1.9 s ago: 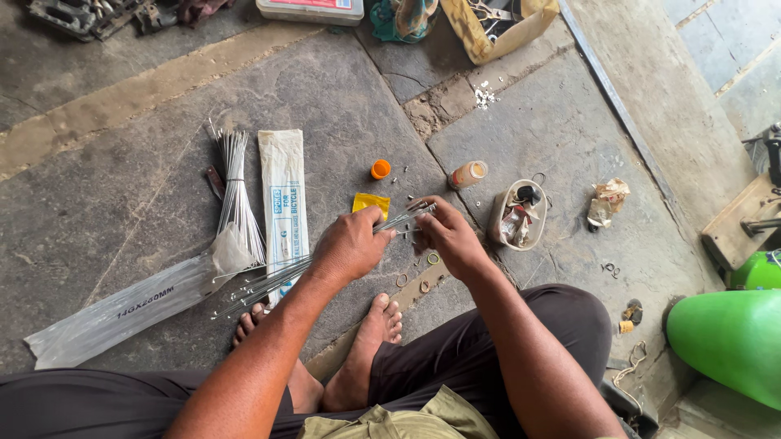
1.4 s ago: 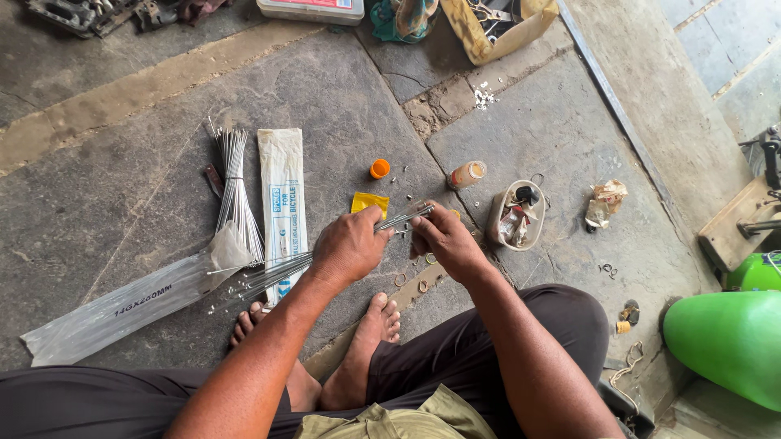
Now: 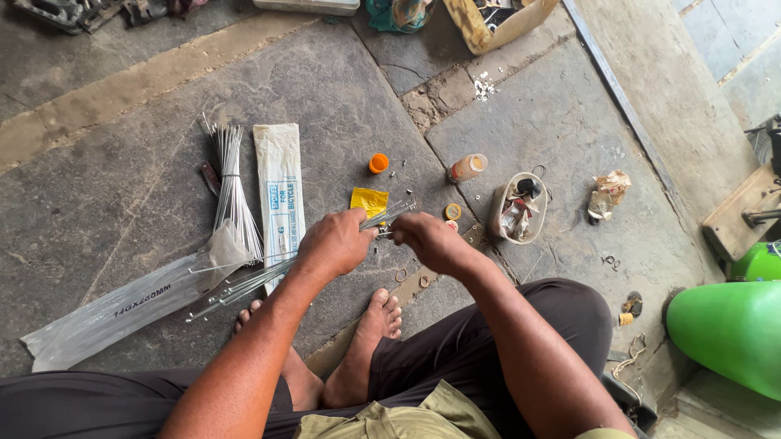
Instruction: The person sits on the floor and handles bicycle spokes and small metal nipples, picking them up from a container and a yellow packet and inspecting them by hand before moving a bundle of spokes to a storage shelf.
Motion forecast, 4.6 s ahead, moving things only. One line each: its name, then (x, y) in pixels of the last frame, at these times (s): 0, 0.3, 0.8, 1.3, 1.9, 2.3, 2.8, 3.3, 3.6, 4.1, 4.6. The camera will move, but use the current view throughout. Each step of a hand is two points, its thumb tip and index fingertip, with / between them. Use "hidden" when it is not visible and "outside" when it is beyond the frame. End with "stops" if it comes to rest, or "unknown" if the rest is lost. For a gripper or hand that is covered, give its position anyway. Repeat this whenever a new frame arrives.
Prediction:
small bundle of steel spokes: (315, 254) (309, 265) (311, 261) (304, 264) (316, 249) (329, 223) (351, 237) (365, 244) (352, 240) (332, 236) (332, 229)
left hand: (375, 232)/(358, 229) (370, 231)/(353, 228) (367, 231)/(356, 229) (355, 229)/(341, 227) (358, 213)/(342, 215) (352, 213)/(337, 214) (382, 225)/(365, 222) (403, 218)/(386, 218) (396, 215)/(378, 214) (395, 207)/(375, 207) (387, 208)/(370, 203)
right hand: (397, 234)/(396, 234) (397, 237)/(391, 231) (385, 229)/(393, 223) (398, 225)/(404, 224) (415, 163)/(416, 152) (406, 158)/(405, 152) (415, 215)/(410, 218) (438, 209)/(431, 209) (428, 205)/(420, 206) (418, 192)/(417, 215) (415, 196)/(408, 182)

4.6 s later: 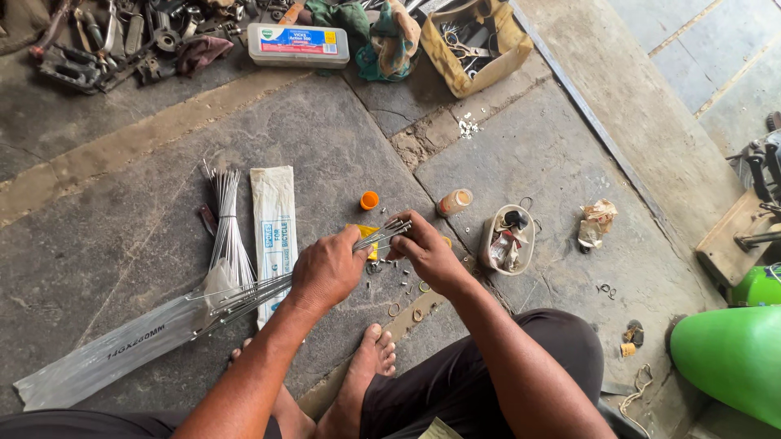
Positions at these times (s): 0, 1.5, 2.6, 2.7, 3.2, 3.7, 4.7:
left hand: (369, 250)/(353, 245) (353, 256)/(332, 247) (356, 233)/(343, 232) (365, 233)/(349, 235) (374, 247)/(359, 251) (374, 242)/(356, 246) (356, 236)/(340, 238)
right hand: (395, 237)/(389, 224) (407, 274)/(404, 272) (390, 215)/(386, 214) (398, 224)/(392, 223) (403, 239)/(398, 239) (394, 230)/(401, 255) (408, 218)/(409, 214)

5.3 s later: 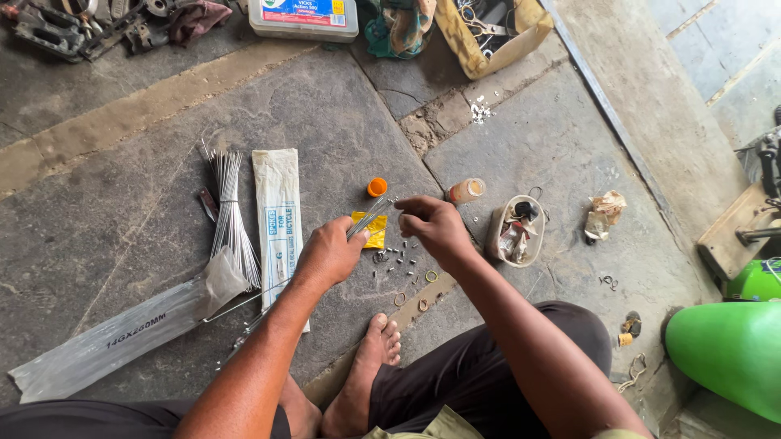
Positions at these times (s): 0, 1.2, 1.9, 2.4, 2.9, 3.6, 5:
small bundle of steel spokes: (320, 266) (324, 272) (323, 272) (317, 262) (305, 260) (313, 253) (319, 267)
yellow packet: (370, 229) (370, 229) (370, 229) (370, 229) (366, 230) (329, 217) (329, 217)
left hand: (365, 234)/(351, 237) (385, 242)/(367, 244) (385, 241)/(367, 244) (357, 234)/(345, 242) (343, 222)/(329, 231) (346, 217)/(335, 224) (360, 232)/(341, 225)
right hand: (404, 220)/(397, 212) (408, 232)/(413, 252) (406, 226)/(410, 247) (408, 229)/(409, 230) (376, 247)/(374, 238) (411, 233)/(408, 231) (386, 224)/(382, 218)

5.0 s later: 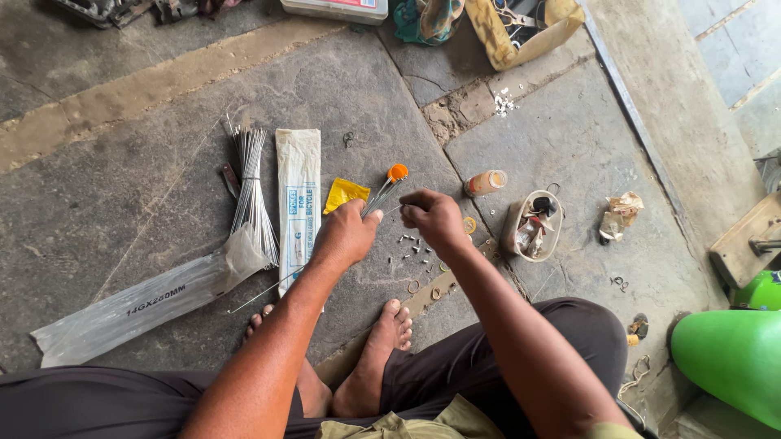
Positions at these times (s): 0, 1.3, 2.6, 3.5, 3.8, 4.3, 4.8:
left hand: (380, 213)/(359, 205) (392, 218)/(374, 216) (373, 223)/(354, 219) (374, 216)/(356, 219) (376, 216)/(357, 226) (376, 214)/(355, 224) (385, 217)/(365, 217)
right hand: (405, 207)/(400, 201) (416, 203)/(418, 235) (416, 233)/(418, 231) (402, 203)/(397, 203) (405, 204)/(398, 205) (404, 205)/(397, 205) (400, 202)/(406, 230)

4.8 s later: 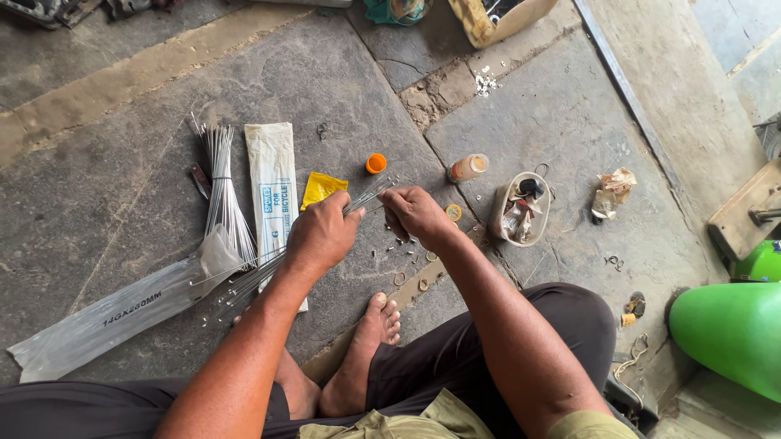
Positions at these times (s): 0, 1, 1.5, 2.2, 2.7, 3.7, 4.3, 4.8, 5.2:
left hand: (364, 209)/(343, 210) (344, 211)/(327, 214) (353, 213)/(334, 208) (357, 214)/(336, 207) (358, 208)/(338, 200) (362, 210)/(343, 212) (358, 210)/(337, 201) stops
right hand: (380, 192)/(388, 220) (397, 217)/(398, 218) (402, 237)/(401, 237) (385, 195)/(379, 193) (383, 195)/(376, 198) (385, 190)/(386, 215) (373, 198)/(380, 212) (378, 208)/(375, 206) (384, 193)/(378, 198)

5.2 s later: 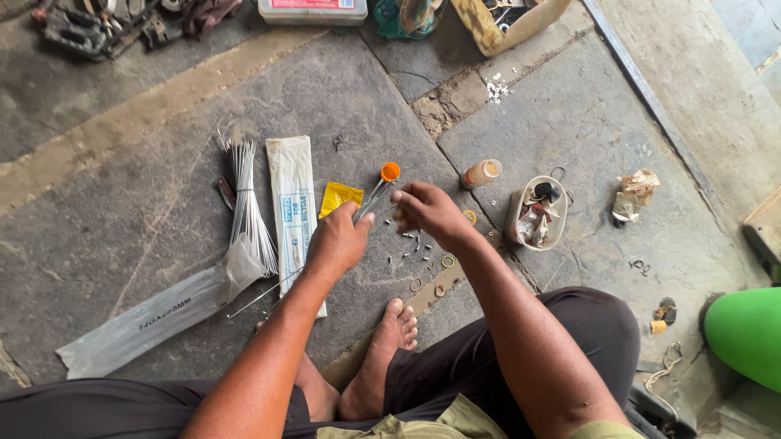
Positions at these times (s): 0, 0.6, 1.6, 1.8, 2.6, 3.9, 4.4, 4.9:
small bundle of steel spokes: (332, 250) (344, 250) (386, 261) (389, 263) (387, 233) (368, 244) (398, 246) (396, 227)
left hand: (371, 216)/(355, 212) (380, 219)/(365, 226) (395, 229)/(410, 226) (400, 232)/(415, 224) (399, 229)/(394, 219) (375, 248)/(376, 233) (399, 261)/(390, 262) (390, 262)/(378, 245)
right hand: (398, 197)/(393, 203) (408, 197)/(400, 177) (412, 204)/(414, 160) (415, 203)/(420, 156) (413, 230)/(403, 213) (332, 216)/(343, 196) (456, 173)/(427, 176) (396, 239)/(397, 245)

